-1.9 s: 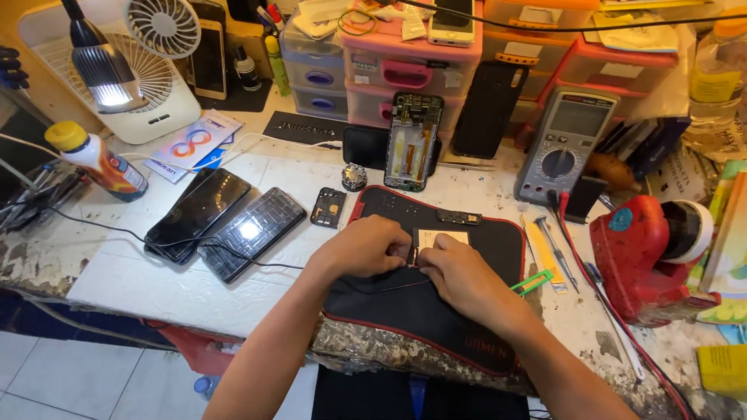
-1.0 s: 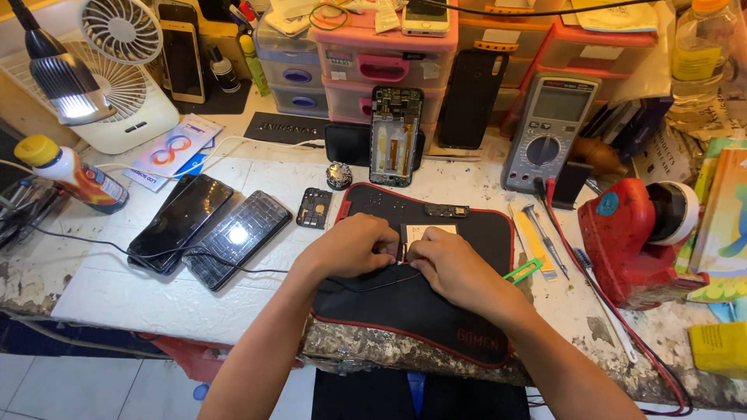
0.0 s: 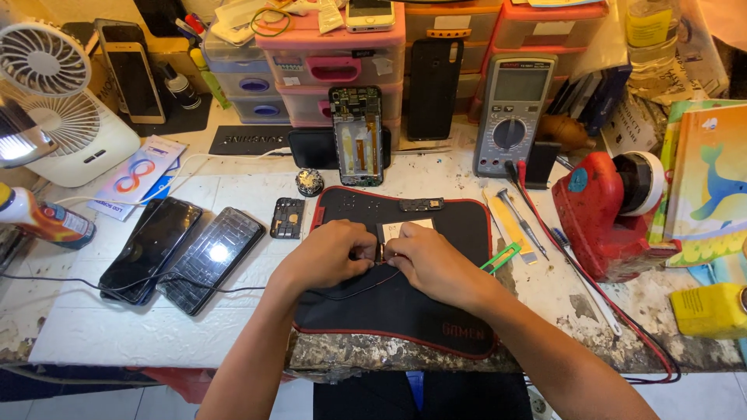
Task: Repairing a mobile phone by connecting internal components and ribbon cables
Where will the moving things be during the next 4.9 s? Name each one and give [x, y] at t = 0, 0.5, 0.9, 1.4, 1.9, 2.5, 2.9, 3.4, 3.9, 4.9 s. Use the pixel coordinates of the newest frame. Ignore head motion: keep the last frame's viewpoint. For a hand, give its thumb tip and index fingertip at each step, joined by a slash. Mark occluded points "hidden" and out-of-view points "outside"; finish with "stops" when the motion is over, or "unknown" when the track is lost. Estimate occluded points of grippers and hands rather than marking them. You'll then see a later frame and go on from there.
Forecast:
thin black cable with clip leads: [244, 289] [245, 290] [257, 275] [260, 280] [260, 280] [253, 283] [244, 289] [244, 290] [243, 289] [252, 286]
right hand: [391, 260]/[392, 262] [390, 261]/[390, 263] [401, 254]/[399, 252] [408, 255]/[402, 250] [409, 256]/[403, 250] [404, 257]/[399, 254] [393, 262]/[389, 262] [394, 263]/[389, 260] [392, 264]/[389, 261] [398, 261]/[394, 258]

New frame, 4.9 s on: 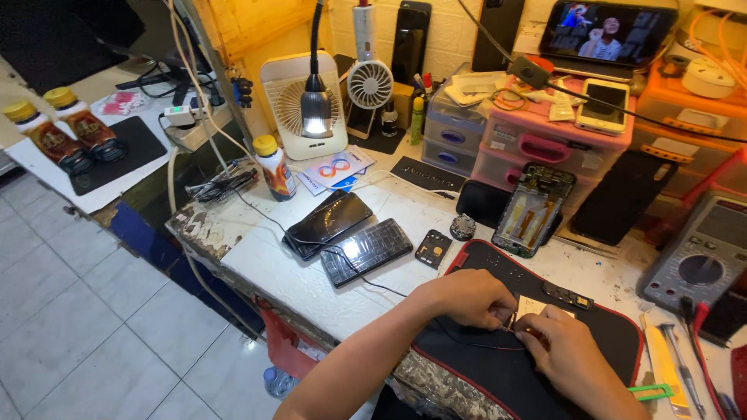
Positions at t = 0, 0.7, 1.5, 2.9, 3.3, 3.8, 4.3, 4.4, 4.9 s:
thin black cable with clip leads: [385, 288] [384, 290] [383, 289] [401, 292] [399, 291] [399, 292] [397, 290] [399, 293] [391, 282]
left hand: [491, 321]/[491, 321] [492, 323]/[491, 324] [489, 322]/[491, 324] [370, 49]/[344, 29] [368, 49]/[341, 39] [370, 50]/[341, 30] [341, 25]/outside [354, 50]/[328, 14] [553, 270]/[536, 275]
right hand: [519, 336]/[515, 332] [517, 334]/[513, 333] [516, 337]/[513, 337] [515, 334]/[514, 335] [516, 333]/[513, 336] [515, 333]/[511, 332] [514, 333]/[511, 333] [516, 329]/[512, 332] [541, 313]/[536, 297]

